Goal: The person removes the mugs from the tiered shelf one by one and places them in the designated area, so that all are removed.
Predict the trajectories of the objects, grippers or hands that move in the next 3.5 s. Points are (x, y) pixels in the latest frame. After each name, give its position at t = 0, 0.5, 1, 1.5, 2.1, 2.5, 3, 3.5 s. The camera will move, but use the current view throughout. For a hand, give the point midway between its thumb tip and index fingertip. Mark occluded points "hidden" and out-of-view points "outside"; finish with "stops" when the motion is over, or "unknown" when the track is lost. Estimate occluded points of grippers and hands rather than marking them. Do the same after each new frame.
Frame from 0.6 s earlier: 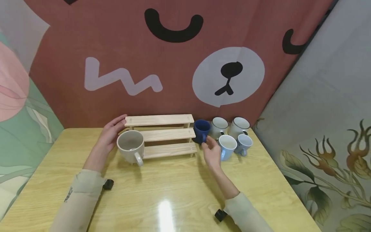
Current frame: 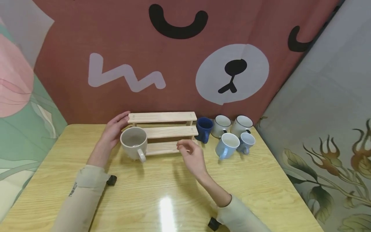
large beige mug: (134, 142) (134, 142) (135, 142) (137, 143) (176, 144) (203, 149) (210, 151) (211, 151)
right hand: (179, 145) (147, 156) (141, 156) (147, 155) (186, 158) (212, 164) (220, 164) (220, 165)

